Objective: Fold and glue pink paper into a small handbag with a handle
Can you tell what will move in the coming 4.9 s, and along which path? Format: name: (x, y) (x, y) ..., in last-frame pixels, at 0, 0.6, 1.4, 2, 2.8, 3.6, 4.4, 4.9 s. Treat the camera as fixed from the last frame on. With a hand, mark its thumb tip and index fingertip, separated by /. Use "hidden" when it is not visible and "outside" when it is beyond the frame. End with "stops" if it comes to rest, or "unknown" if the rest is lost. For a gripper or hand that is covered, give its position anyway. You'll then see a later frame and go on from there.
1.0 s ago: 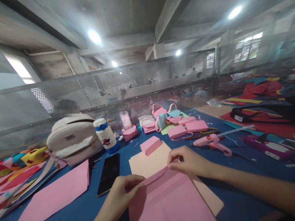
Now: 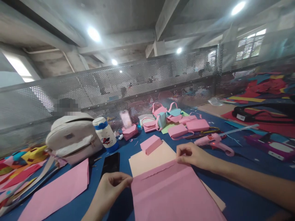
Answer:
large creased pink paper sheet: (173, 195) (174, 201) (178, 204) (167, 202) (179, 194) (178, 180) (189, 190) (182, 197)
left hand: (132, 176)/(132, 183) (157, 173)/(157, 187) (159, 174)/(153, 190) (151, 184)/(138, 199) (131, 173)/(131, 189) (163, 178)/(163, 176) (164, 173)/(158, 172) (160, 176)/(150, 177)
right hand: (175, 160)/(182, 161) (170, 168)/(170, 172) (161, 168)/(161, 173) (181, 153)/(184, 158) (183, 146)/(191, 152) unknown

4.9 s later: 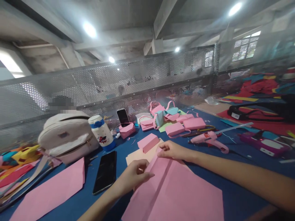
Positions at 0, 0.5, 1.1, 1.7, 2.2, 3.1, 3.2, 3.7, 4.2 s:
large creased pink paper sheet: (177, 193) (180, 196) (185, 196) (182, 198) (188, 199) (186, 197) (184, 198) (206, 202) (200, 197)
left hand: (156, 173)/(146, 175) (148, 182)/(143, 188) (147, 178)/(154, 181) (128, 193)/(148, 183) (123, 196)/(146, 189) (169, 160)/(164, 165) (165, 155)/(159, 165) (158, 166)/(153, 175) (156, 169)/(154, 178)
right hand: (156, 155)/(165, 154) (173, 157)/(172, 161) (159, 170)/(158, 175) (173, 169)/(168, 170) (191, 161)/(185, 161) (172, 150)/(172, 151) (169, 149)/(167, 148) (160, 169)/(165, 173) (158, 169)/(161, 174)

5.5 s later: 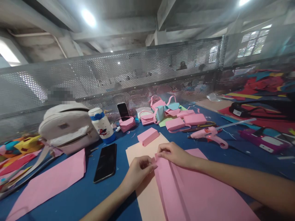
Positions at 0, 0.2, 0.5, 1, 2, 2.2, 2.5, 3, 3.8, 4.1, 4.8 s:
large creased pink paper sheet: (198, 190) (199, 191) (196, 189) (194, 189) (188, 188) (188, 188) (185, 188) stops
narrow torn pink paper strip: hidden hidden (155, 169) (156, 167) (153, 164) (151, 168) (150, 164) (150, 164) (158, 175) (153, 177) (147, 176)
right hand: (157, 155)/(160, 159) (157, 154)/(161, 157) (157, 152)/(161, 156) (158, 150)/(162, 154) (159, 145)/(161, 150) (158, 146)/(162, 151) (158, 144)/(162, 149) (159, 143)/(162, 147) (160, 141)/(162, 145) stops

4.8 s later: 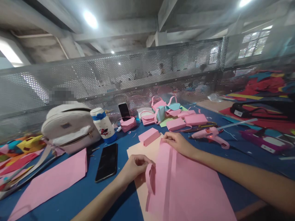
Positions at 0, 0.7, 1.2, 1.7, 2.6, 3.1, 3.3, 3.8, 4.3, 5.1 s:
large creased pink paper sheet: (186, 185) (186, 186) (186, 186) (186, 186) (141, 193) (143, 193) (146, 192) (149, 193) stops
narrow torn pink paper strip: (148, 176) (148, 176) (152, 179) (146, 178) (142, 170) (181, 200) (173, 189) (172, 186) (172, 185) (175, 186)
left hand: (155, 165)/(153, 168) (156, 167)/(154, 170) (155, 173)/(155, 172) (155, 171)/(153, 171) (137, 148)/(135, 152) (158, 164)/(150, 170) (156, 161)/(152, 170) (154, 158)/(153, 169) (156, 158)/(154, 169) (157, 158)/(155, 167)
right hand: (162, 139)/(165, 144) (162, 139)/(164, 143) (162, 139)/(164, 144) (162, 138)/(165, 143) (178, 179)/(186, 184) (158, 159)/(164, 164) (159, 160)/(167, 162) (156, 157)/(164, 163) (156, 159)/(162, 162) (155, 156)/(162, 160)

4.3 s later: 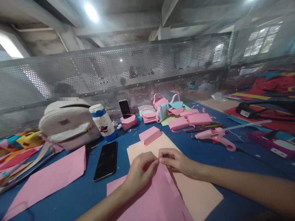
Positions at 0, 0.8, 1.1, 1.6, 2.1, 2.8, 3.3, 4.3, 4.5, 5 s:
large creased pink paper sheet: (150, 198) (152, 197) (152, 195) (153, 196) (154, 196) (152, 195) (154, 197) (158, 196) stops
narrow torn pink paper strip: (175, 189) (179, 190) (179, 191) (181, 192) (182, 191) (180, 190) (184, 188) (181, 178) (181, 178) (179, 175)
left hand: (157, 159)/(155, 171) (159, 159)/(156, 169) (159, 158)/(155, 166) (159, 160)/(157, 167) (158, 158)/(157, 165) (158, 159)/(156, 167) (161, 164)/(154, 170) (159, 159)/(150, 165) (161, 166)/(157, 164) (159, 165)/(156, 168)

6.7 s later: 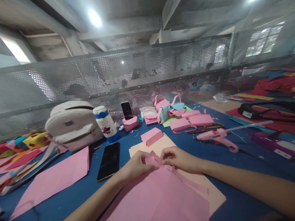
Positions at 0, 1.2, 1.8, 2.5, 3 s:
large creased pink paper sheet: (157, 198) (159, 198) (157, 199) (149, 191) (180, 191)
narrow torn pink paper strip: (177, 174) (160, 160) (165, 168) (162, 155) (163, 156)
left hand: (160, 166)/(158, 167) (161, 166)/(159, 169) (159, 166)/(157, 168) (151, 159)/(153, 155) (156, 169)/(155, 170)
right hand: (162, 163)/(164, 163) (160, 164)/(164, 163) (159, 165)/(164, 165) (166, 149)/(159, 150) (177, 163)/(176, 167)

